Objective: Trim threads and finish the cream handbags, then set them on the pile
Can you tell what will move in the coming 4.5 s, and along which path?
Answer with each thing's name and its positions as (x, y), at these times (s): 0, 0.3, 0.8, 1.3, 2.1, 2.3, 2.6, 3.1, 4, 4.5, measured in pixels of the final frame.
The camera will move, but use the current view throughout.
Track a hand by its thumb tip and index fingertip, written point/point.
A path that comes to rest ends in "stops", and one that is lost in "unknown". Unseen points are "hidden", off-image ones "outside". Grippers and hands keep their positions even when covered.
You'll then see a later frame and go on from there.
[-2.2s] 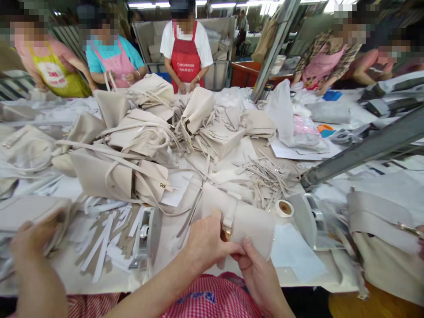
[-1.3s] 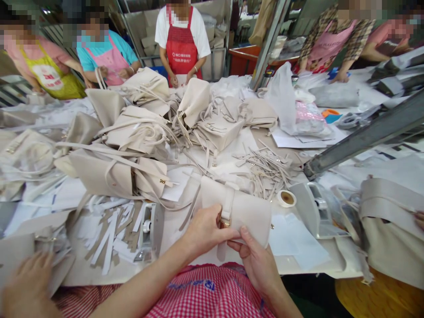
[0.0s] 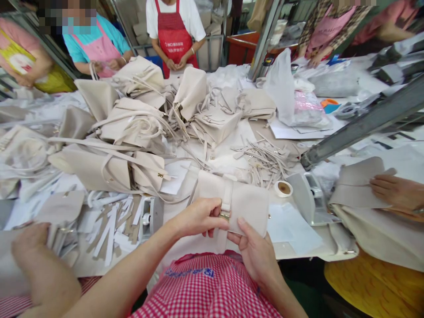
left hand: (228, 225)/(217, 220) (221, 230)/(226, 230) (222, 232)/(223, 234) (213, 220)/(218, 224) (217, 240)/(215, 239) (219, 242)/(212, 243) (223, 236)/(216, 236) (230, 197)/(234, 204) (222, 226)/(220, 228) (206, 222)/(205, 229)
right hand: (237, 216)/(240, 201) (236, 215)/(240, 202) (232, 218)/(234, 208) (234, 217)/(236, 205) (231, 224)/(239, 207) (232, 223)/(239, 208) (233, 222)/(235, 210) (233, 219)/(237, 208) (231, 216)/(237, 202) (233, 217)/(239, 200)

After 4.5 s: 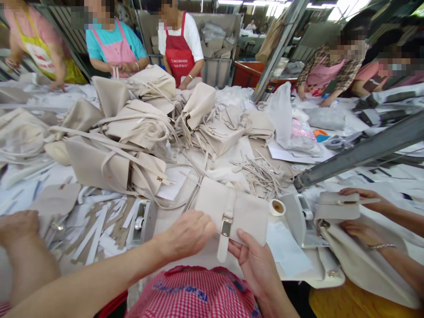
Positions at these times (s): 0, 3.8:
cream handbag with gold clasp: (232, 213) (225, 236)
left hand: (206, 232)/(204, 239) (276, 232)/(269, 239)

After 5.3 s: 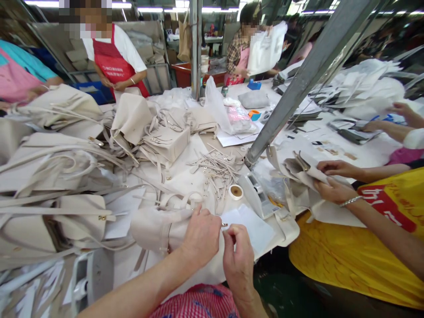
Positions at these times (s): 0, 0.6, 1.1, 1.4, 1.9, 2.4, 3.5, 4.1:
cream handbag with gold clasp: (170, 230) (169, 229) (169, 227) (172, 228) (173, 238) (169, 233) (182, 241) (173, 230)
left hand: (214, 228)/(218, 233) (217, 221)/(217, 231) (217, 219)/(221, 231) (219, 220)/(221, 234) (166, 235)/(173, 225) (213, 238)/(213, 232) (158, 227)/(159, 234) (160, 198)/(160, 205)
right hand: (228, 232)/(225, 238) (228, 224)/(224, 221) (237, 251)/(226, 247) (232, 245)/(226, 245) (222, 236)/(226, 218) (226, 232)/(228, 224) (205, 264)/(205, 238) (224, 204)/(217, 205)

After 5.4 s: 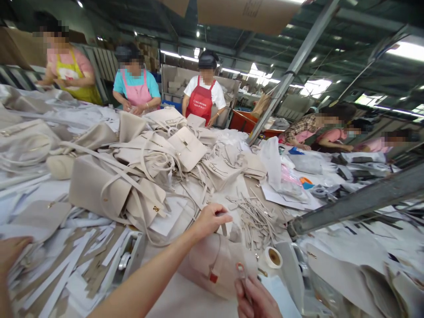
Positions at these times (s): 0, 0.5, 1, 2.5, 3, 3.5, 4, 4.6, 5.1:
cream handbag with gold clasp: (213, 263) (211, 261) (225, 249) stops
short cream strap with metal clip: (244, 283) (231, 261) (231, 262) (226, 253) (232, 253) (229, 257) (225, 260) (229, 256) (232, 256)
left hand: (232, 219)/(229, 220) (228, 209)/(227, 213) (244, 257)/(245, 262) (223, 263)/(215, 257) (224, 259)/(222, 263) (238, 271)/(223, 262) (224, 271)/(219, 259) (227, 261)/(219, 251) (227, 262)/(229, 257)
right hand: (244, 276)/(236, 269) (229, 248)/(230, 240) (228, 254)/(227, 254) (224, 262)/(229, 243) (231, 264)/(234, 246) (231, 265)/(235, 246) (225, 279)/(225, 255) (229, 269)/(234, 270) (237, 276)/(235, 282)

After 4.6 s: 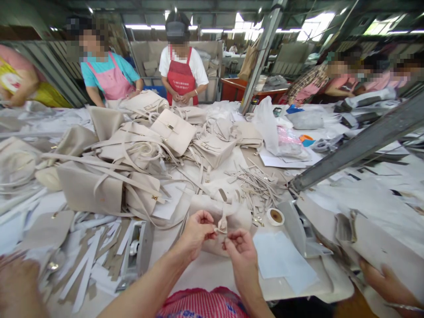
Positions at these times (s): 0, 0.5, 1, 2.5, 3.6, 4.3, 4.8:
cream handbag with gold clasp: (220, 221) (220, 221) (220, 221) (228, 217) (225, 220) (218, 223) (214, 223)
short cream strap with metal clip: (222, 227) (224, 227) (224, 233) (221, 212) (219, 215) (208, 226) (211, 228)
white tissue paper sheet: (273, 254) (273, 254) (273, 254) (273, 254) (274, 252) (215, 262) (201, 250)
left hand: (218, 233)/(211, 225) (218, 234)/(220, 229) (217, 232)/(218, 241) (228, 218)/(224, 220) (224, 217)/(223, 218) (219, 218)/(218, 220) (214, 233)/(208, 221)
right hand: (224, 239)/(229, 238) (231, 243)/(230, 249) (225, 255)/(221, 261) (277, 224)/(276, 226) (271, 253)/(268, 252) (218, 255)/(222, 237) (211, 239)/(212, 226)

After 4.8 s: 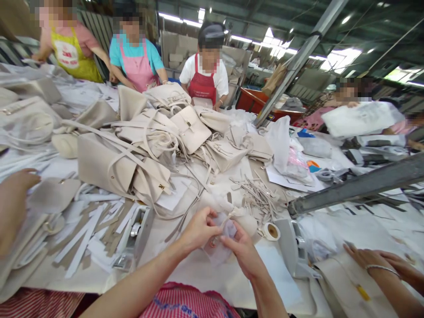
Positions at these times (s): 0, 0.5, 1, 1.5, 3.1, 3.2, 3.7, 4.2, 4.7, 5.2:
white tissue paper sheet: (220, 242) (224, 242) (221, 248) (223, 246) (245, 247) (244, 250) (229, 254) (212, 244) (211, 241) (203, 243)
left hand: (223, 231)/(217, 219) (221, 237)/(216, 229) (220, 247)/(216, 243) (206, 252)/(207, 252) (240, 239)/(234, 246) (241, 242)/(234, 250) (229, 228)/(232, 235) (213, 236)/(211, 234) (209, 240)/(209, 239) (205, 235)/(200, 237)
right hand: (222, 235)/(221, 225) (226, 226)/(223, 229) stops

